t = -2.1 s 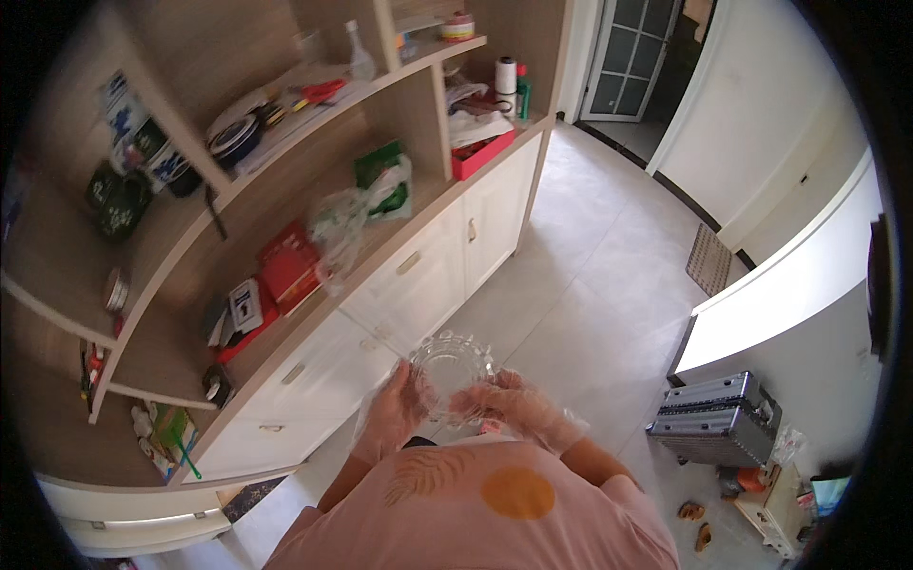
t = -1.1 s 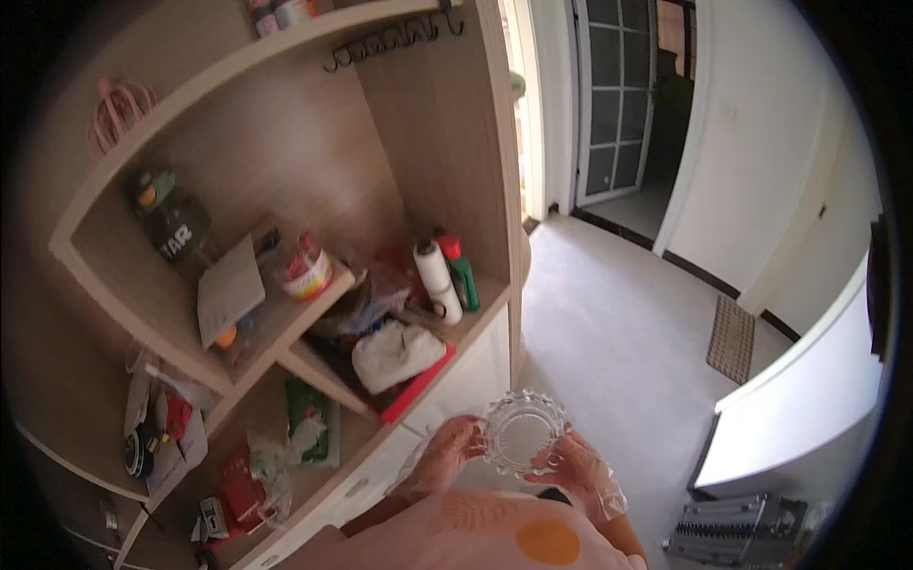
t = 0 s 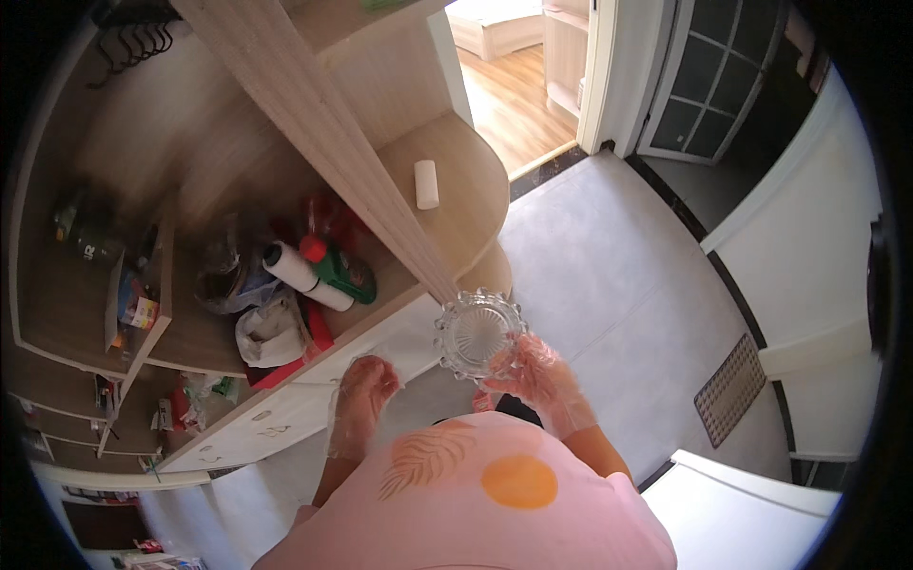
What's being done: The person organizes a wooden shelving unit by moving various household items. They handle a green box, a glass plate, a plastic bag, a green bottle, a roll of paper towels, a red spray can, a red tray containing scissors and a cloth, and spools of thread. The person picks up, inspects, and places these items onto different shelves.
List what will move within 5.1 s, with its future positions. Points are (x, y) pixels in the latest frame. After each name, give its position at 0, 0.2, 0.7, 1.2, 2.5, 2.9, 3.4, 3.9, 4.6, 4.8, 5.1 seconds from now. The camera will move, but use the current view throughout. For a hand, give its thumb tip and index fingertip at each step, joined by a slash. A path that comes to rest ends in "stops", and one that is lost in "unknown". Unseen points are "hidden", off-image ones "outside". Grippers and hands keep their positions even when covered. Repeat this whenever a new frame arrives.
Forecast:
clear glass dish with scalloped rim: (479, 335) (508, 303) (473, 337) (436, 419) (484, 207) (474, 193) (468, 199) stops
small white roll: (425, 184) (425, 184) (425, 184) (422, 181) (439, 220) stops
left hand: (376, 365)/(379, 362) (406, 346)/(412, 341) (447, 358)/(461, 353) (424, 443)/(430, 430) (377, 371)/(401, 328) unknown
right hand: (526, 336)/(508, 337) (550, 302)/(533, 304) (503, 242)/(500, 238) (424, 213)/(415, 205) (495, 221)/(492, 213) (484, 213)/(480, 209) (496, 186)/(464, 199) (504, 233)/(467, 256) (338, 356)/(350, 366) (285, 322)/(294, 325) (260, 227)/(252, 225)

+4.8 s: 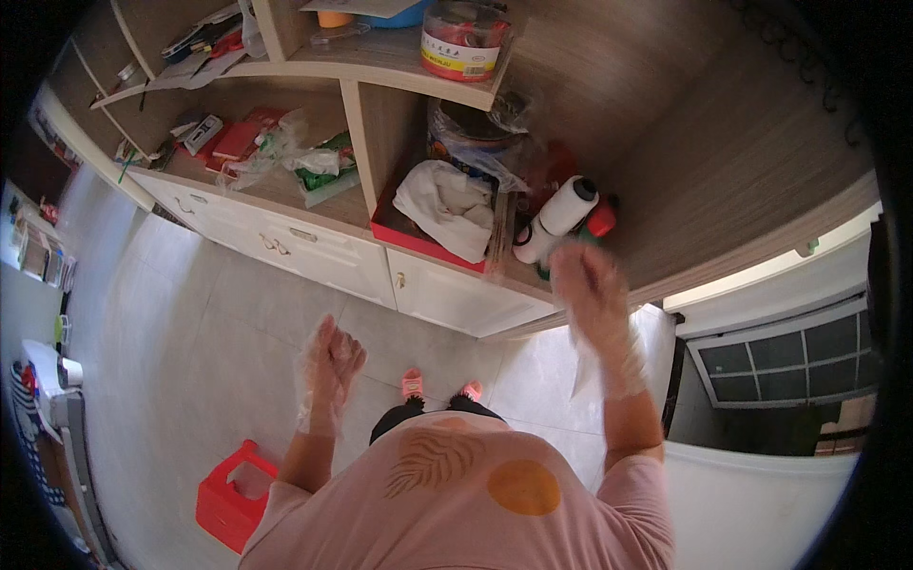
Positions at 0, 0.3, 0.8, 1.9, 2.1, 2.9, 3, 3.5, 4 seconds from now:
blue tub in a clear plastic bag: (478, 135) (478, 135) (491, 131) (481, 128) (470, 128) (474, 161) (473, 171) (443, 239) (581, 369)
dark round plate: hidden hidden hidden (471, 122) (460, 122) (466, 153) (467, 162) (443, 258) (595, 402)
left hand: (326, 315)/(328, 354) (320, 295)/(324, 325) (457, 207)/(435, 127) (460, 93)/(469, 98) (456, 88)/(463, 92) (423, 127)/(424, 115) (426, 138)/(425, 121) (402, 235)/(393, 205) (560, 390)/(552, 359)
right hand: (559, 253)/(551, 259) (563, 137)/(552, 124) (537, 119)/(542, 121) (501, 134)/(492, 124) (498, 118)/(493, 117) (512, 143)/(518, 140) (511, 155)/(519, 154) (516, 250)/(513, 229) (641, 404)/(648, 389)

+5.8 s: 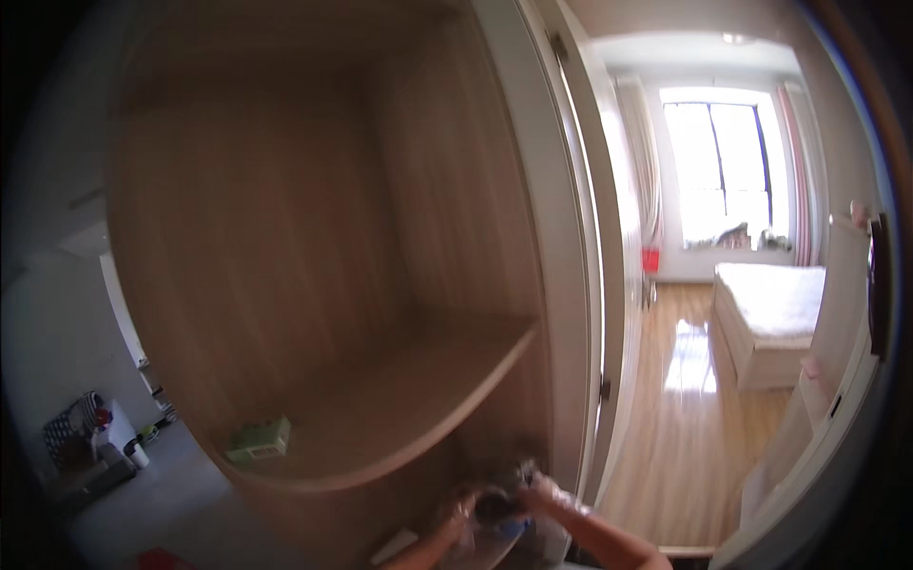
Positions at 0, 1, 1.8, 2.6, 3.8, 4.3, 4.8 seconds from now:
blue tub in a clear plastic bag: (498, 513) (487, 487) (494, 490) (499, 491) (492, 491) (491, 496) (496, 500)
dark round plate: (494, 506) (489, 468) (490, 482) stops
left hand: (473, 498)/(485, 492) (456, 500)/(451, 486) (483, 474)/(477, 464) (501, 476)/(503, 473) (470, 474)/(467, 459) (492, 459)/(490, 455) (501, 466)/(499, 463)
right hand: (514, 506)/(514, 493) (509, 476)/(507, 458) (537, 469)/(544, 452) (491, 448)/(488, 445) (519, 463)/(519, 461) (499, 460)/(500, 456) (499, 461)/(494, 456)

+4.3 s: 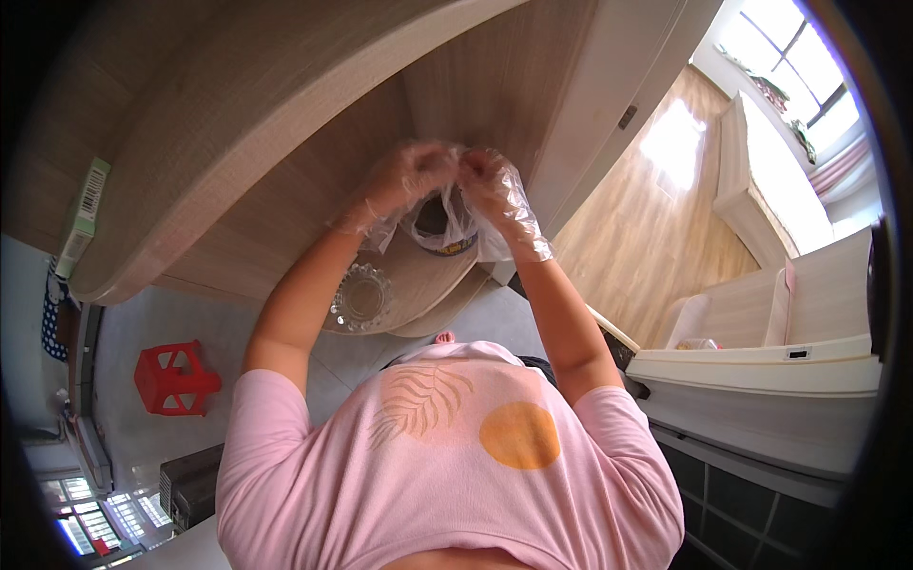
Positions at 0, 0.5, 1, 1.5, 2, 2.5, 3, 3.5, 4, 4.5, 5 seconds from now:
left hand: (450, 165)/(448, 158) (461, 180)/(458, 173) (452, 172)/(457, 141) (442, 178)/(445, 181) (400, 173)/(400, 178) (400, 177)/(399, 190) (403, 178)/(407, 188) (436, 196)/(429, 188) (424, 176)/(422, 176) (397, 172)/(393, 163) (430, 231)/(454, 208)
right hand: (460, 167)/(462, 161) (459, 168)/(453, 159) (460, 165)/(451, 172) (447, 171)/(450, 162) (485, 214)/(486, 219) (474, 198)/(479, 201) (476, 232)/(480, 215) (481, 159)/(479, 156) (461, 189)/(465, 184) (479, 195)/(472, 181) (474, 201)/(469, 192)

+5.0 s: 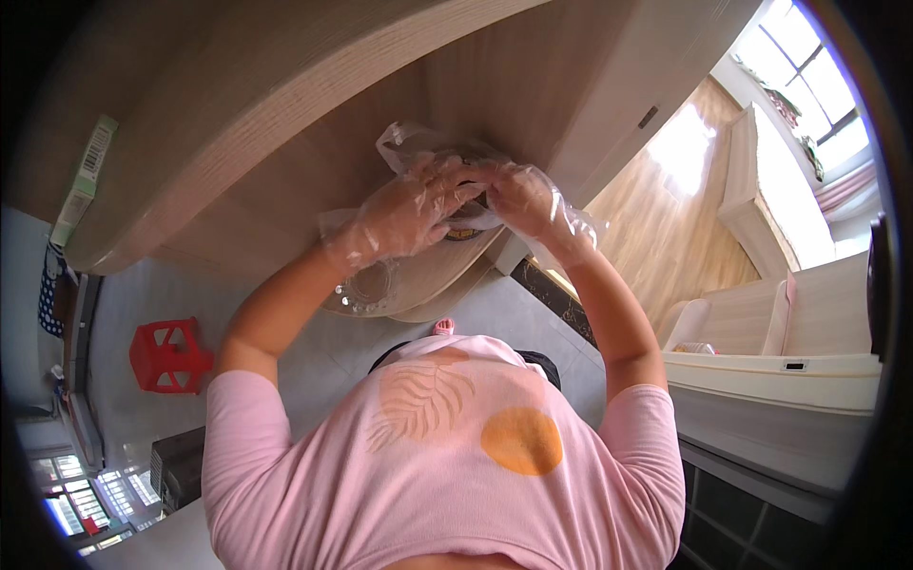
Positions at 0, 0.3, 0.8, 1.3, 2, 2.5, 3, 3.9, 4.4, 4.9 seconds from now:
dark round plate: (464, 192) (464, 192) (453, 186) (477, 173) (467, 180) (462, 175) (460, 182) stops
left hand: (444, 214)/(470, 193) (404, 240)/(407, 238) (401, 236)/(412, 232) (400, 222)/(406, 223) (372, 168)/(346, 134) (394, 178)/(378, 154) (393, 156)/(389, 153) (464, 196)/(468, 157) (459, 131)/(458, 134) (499, 127)/(502, 125)
right hand: (490, 186)/(485, 178) (497, 203)/(489, 216) (488, 195)/(486, 193) (528, 161)/(524, 166) (514, 179)/(506, 179) (501, 183)/(493, 183) (492, 198)/(483, 194) (524, 178)/(527, 180) (472, 151)/(479, 137) (471, 161)/(462, 161)

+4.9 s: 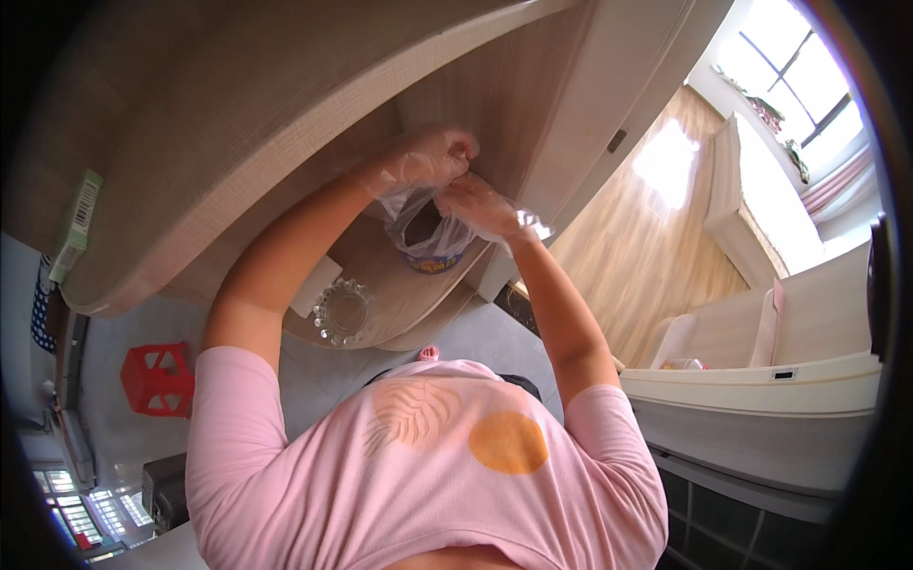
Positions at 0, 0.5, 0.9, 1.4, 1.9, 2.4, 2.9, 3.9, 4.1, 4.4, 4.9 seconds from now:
blue tub in a clear plastic bag: (428, 231) (428, 231) (427, 231) (431, 228) (405, 212) (408, 182) stops
dark round plate: (422, 222) (422, 222) (422, 222) (422, 222) (405, 202) (404, 167) stops
flat green box: (74, 228) (74, 228) (74, 228) (74, 228) (74, 228) (74, 228) (74, 228) (74, 228) (74, 228) (90, 198) (143, 64)
left hand: (464, 163)/(468, 160) (433, 191)/(438, 179) (432, 181)/(432, 184) (407, 182)/(398, 184) (377, 191)/(387, 200) (363, 193)/(370, 192) (254, 371)/(247, 367) (211, 459)/(207, 455) (212, 452)/(207, 447) (201, 449)/(200, 443) (209, 434)/(204, 428)
right hand: (439, 198)/(431, 197) (438, 172)/(432, 183) (433, 188)/(440, 175) (462, 241)/(464, 242) (435, 207)/(429, 206) (443, 229)/(446, 226) (385, 316)/(391, 323) (145, 443)/(130, 428) (59, 232)/(49, 168) (94, 215)/(93, 145) (145, 68)/(172, 9)

